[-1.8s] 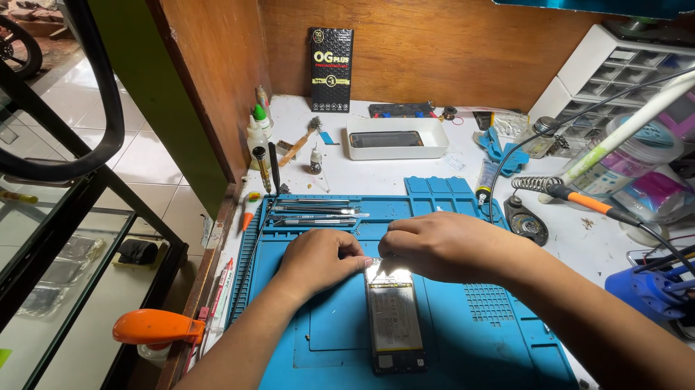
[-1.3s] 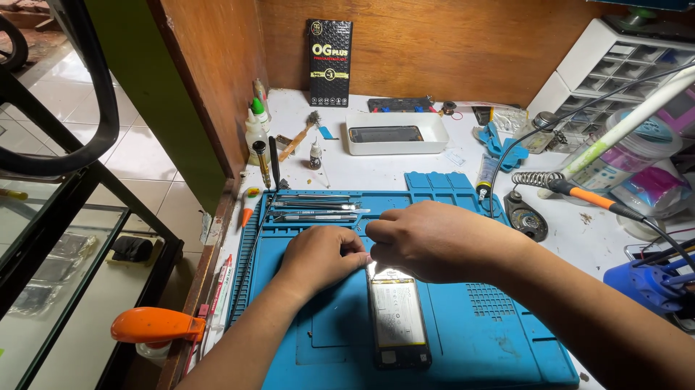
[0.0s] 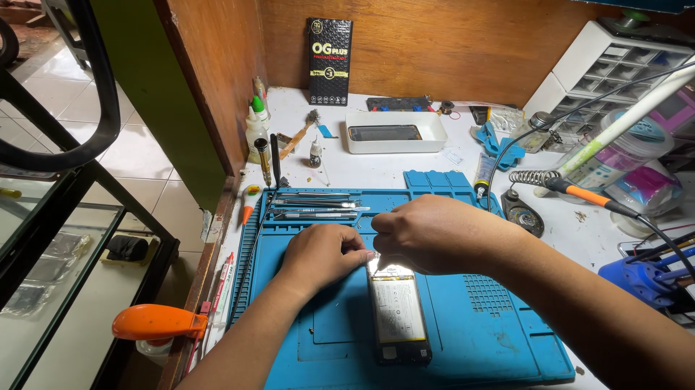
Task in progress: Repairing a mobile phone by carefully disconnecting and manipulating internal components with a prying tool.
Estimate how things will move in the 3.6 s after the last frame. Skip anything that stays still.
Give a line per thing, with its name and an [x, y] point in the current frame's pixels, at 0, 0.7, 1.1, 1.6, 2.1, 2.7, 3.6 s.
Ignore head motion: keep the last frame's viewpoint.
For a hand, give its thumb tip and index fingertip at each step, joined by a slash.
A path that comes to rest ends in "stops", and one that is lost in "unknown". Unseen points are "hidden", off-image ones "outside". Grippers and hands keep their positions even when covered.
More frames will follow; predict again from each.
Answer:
left hand: [363, 254]/[362, 255] [358, 254]/[363, 253] [375, 348]/[364, 321] outside/[389, 346] [357, 383]/[385, 348] [362, 381]/[384, 349] [361, 387]/[386, 348]
right hand: [395, 250]/[384, 253] [386, 251]/[379, 260] [391, 253]/[398, 250] [399, 247]/[393, 251] [386, 264]/[386, 251] [377, 261]/[393, 255] [385, 257]/[391, 261]

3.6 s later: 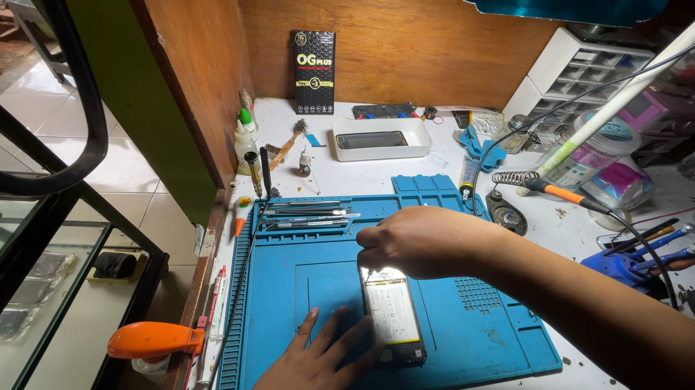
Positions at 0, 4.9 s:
right hand: [377, 260]/[383, 263] [368, 220]/[364, 224]

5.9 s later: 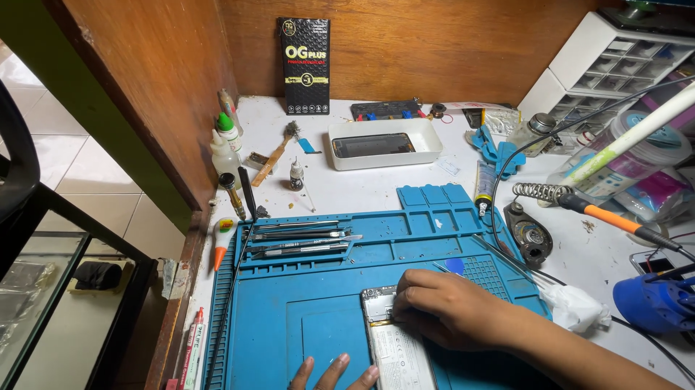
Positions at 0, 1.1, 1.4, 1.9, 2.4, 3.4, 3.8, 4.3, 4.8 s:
green-handled precision screwdriver: [444, 270] [474, 291] [481, 257] [467, 309] [463, 316] [460, 313] [451, 303] [445, 297] [444, 296]
left hand: outside/[371, 366] outside/[373, 370] outside/[384, 388] outside/[376, 386] outside/[366, 379] outside/[371, 381] outside stops
right hand: [401, 316]/[397, 313] [482, 312]/[478, 296] [505, 281]/[481, 280] [458, 313]/[440, 309] [448, 321]/[431, 316] [447, 318]/[429, 314] [447, 305]/[427, 302] [444, 292]/[423, 292] [442, 291]/[422, 291]

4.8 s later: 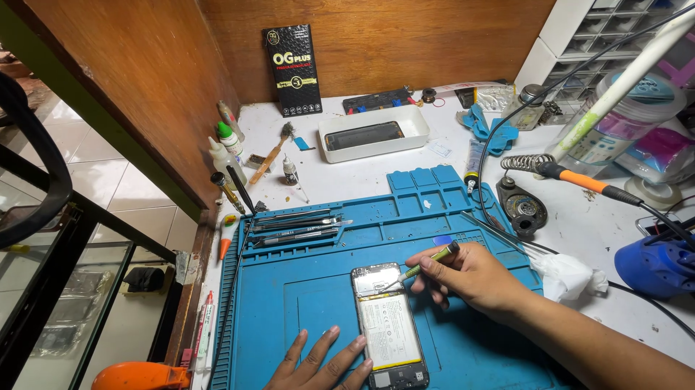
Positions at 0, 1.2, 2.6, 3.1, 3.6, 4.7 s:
green-handled precision screwdriver: [421, 268] [421, 266] [422, 269] [431, 271] [432, 282] [429, 271]
left hand: outside/[370, 360] outside/[370, 360] [378, 290]/[375, 294] [372, 290]/[371, 288] [361, 297]/[360, 296] [376, 311]/[380, 301]
right hand: [421, 263]/[405, 265] [420, 260]/[405, 265] [420, 264]/[405, 267] [431, 268]/[415, 266] [426, 290]/[411, 282] [431, 270]/[414, 269]

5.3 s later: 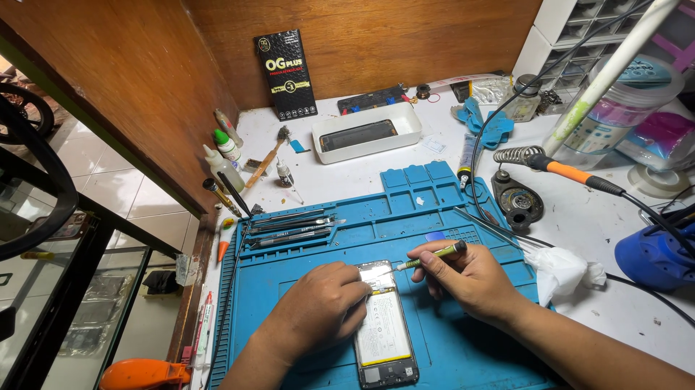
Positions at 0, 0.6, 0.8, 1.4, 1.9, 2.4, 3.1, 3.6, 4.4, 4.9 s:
green-handled precision screwdriver: [425, 259] [433, 243] [437, 245] [431, 226] [406, 241] [397, 249] [396, 252] [392, 258] [388, 259] [364, 262]
left hand: [366, 304]/[368, 293] [352, 290]/[356, 281] [335, 284]/[346, 274] [339, 286]/[346, 282] [342, 287]/[348, 281] [339, 287]/[346, 279] [340, 287]/[347, 278] [339, 287]/[348, 278] [339, 287]/[349, 275] [338, 289]/[340, 286]
right hand: [424, 257]/[408, 259] [439, 243]/[421, 237] [438, 241]/[424, 245] [433, 226]/[422, 230] [409, 243]/[414, 222] [398, 257]/[402, 236] [396, 262]/[400, 239] [394, 270]/[387, 230] [395, 271]/[387, 219] [378, 263]/[343, 241]

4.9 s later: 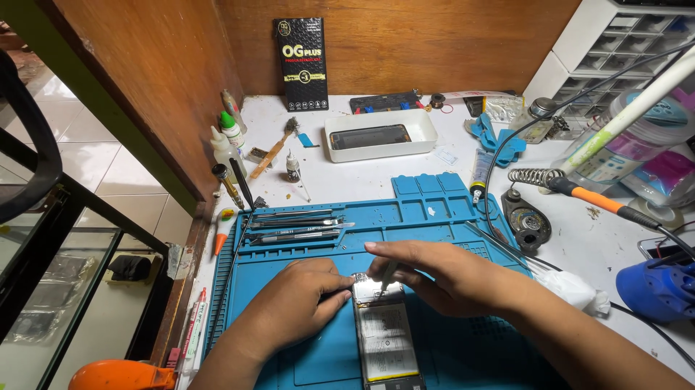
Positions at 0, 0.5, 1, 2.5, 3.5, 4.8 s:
right hand: [402, 275]/[369, 249] [404, 281]/[380, 251] [387, 296]/[368, 261] [402, 284]/[382, 245] [383, 302]/[369, 265] [393, 296]/[371, 261]

